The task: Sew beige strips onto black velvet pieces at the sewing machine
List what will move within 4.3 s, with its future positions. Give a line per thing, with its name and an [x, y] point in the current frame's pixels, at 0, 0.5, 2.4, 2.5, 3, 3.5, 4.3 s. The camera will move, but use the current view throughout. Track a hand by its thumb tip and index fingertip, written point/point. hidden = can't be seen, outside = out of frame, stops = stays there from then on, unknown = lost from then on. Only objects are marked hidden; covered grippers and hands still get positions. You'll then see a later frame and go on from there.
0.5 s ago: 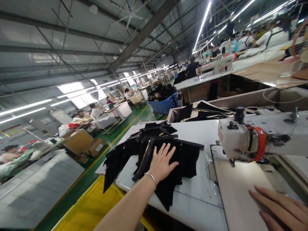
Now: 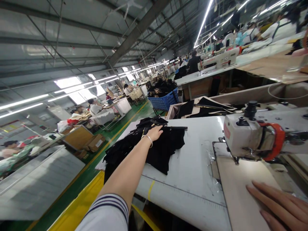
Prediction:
beige rounded panel: hidden [251, 209] outside outside outside outside outside
black velvet piece with zipper: [164, 142] [155, 128] [239, 203] [235, 215] [230, 214] [229, 216] [228, 217]
left hand: [163, 132]/[162, 127] [148, 119]/[148, 107] [236, 171]/[239, 173] [232, 171]/[235, 174] [231, 165]/[233, 165] [229, 163]/[232, 164] [233, 176]/[241, 172]

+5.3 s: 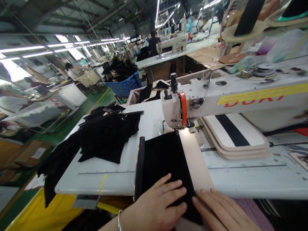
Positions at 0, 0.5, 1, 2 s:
beige rounded panel: [196, 170] [197, 167] [191, 152] [187, 139]
black velvet piece with zipper: [164, 166] [166, 173] [162, 147] [157, 128]
left hand: [179, 217]/[186, 209] [180, 169]/[186, 154] [181, 169]/[185, 159] [176, 155]/[182, 152]

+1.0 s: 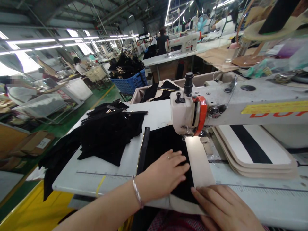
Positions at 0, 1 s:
beige rounded panel: [200, 164] [195, 146]
black velvet piece with zipper: [166, 154] [162, 131]
left hand: [187, 181]/[192, 171] [181, 164]/[188, 160]
right hand: [204, 207]/[193, 191] [195, 172]/[189, 158]

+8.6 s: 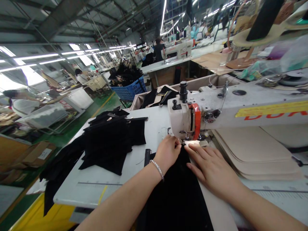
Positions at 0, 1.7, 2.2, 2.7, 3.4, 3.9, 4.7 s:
beige rounded panel: [212, 202] [207, 185] [208, 184] [202, 170] [200, 160] [195, 150] [199, 145]
black velvet piece with zipper: [174, 196] [169, 184] [170, 179] [168, 162] [166, 147] [163, 136] [161, 125]
left hand: [178, 144]/[180, 145] outside [193, 197]/[198, 175] [185, 168]/[191, 156] [187, 190]/[195, 186] [183, 167]/[190, 163] [178, 149]/[184, 146]
right hand: [189, 165]/[185, 148] outside/[208, 226] unknown

